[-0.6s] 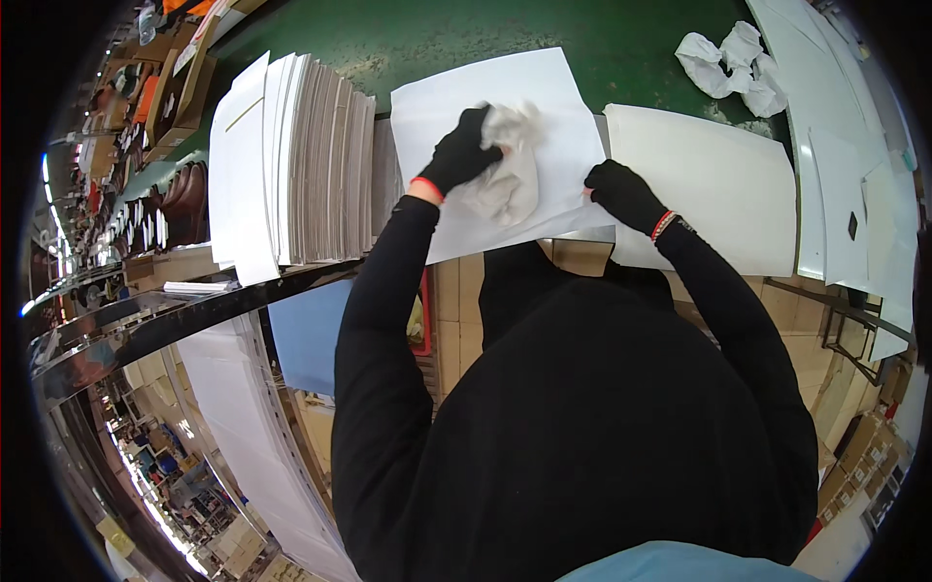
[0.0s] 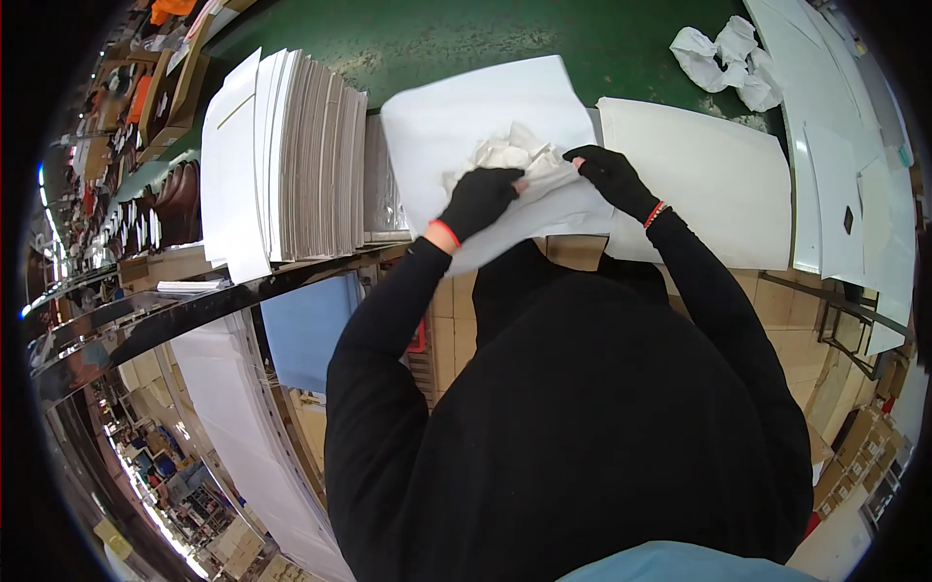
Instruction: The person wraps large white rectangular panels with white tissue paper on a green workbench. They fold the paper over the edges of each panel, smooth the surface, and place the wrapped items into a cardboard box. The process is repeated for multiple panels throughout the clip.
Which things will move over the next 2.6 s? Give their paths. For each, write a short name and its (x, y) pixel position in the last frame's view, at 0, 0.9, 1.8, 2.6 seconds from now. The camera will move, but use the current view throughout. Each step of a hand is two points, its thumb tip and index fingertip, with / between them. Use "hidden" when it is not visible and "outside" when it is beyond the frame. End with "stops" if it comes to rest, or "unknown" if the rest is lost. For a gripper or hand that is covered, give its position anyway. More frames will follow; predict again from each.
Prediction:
white tissue paper sheet: (488, 138) (479, 148) (468, 155) (516, 97)
white tissue paper sheet: hidden (511, 222) (503, 208) (565, 200)
left hand: (524, 190)/(516, 179) (483, 154)/(476, 149) (451, 164)/(442, 162) (476, 108)/(470, 96)
right hand: (578, 169)/(572, 152) (507, 143)/(509, 124) (534, 223)/(523, 171) (520, 98)/(503, 94)

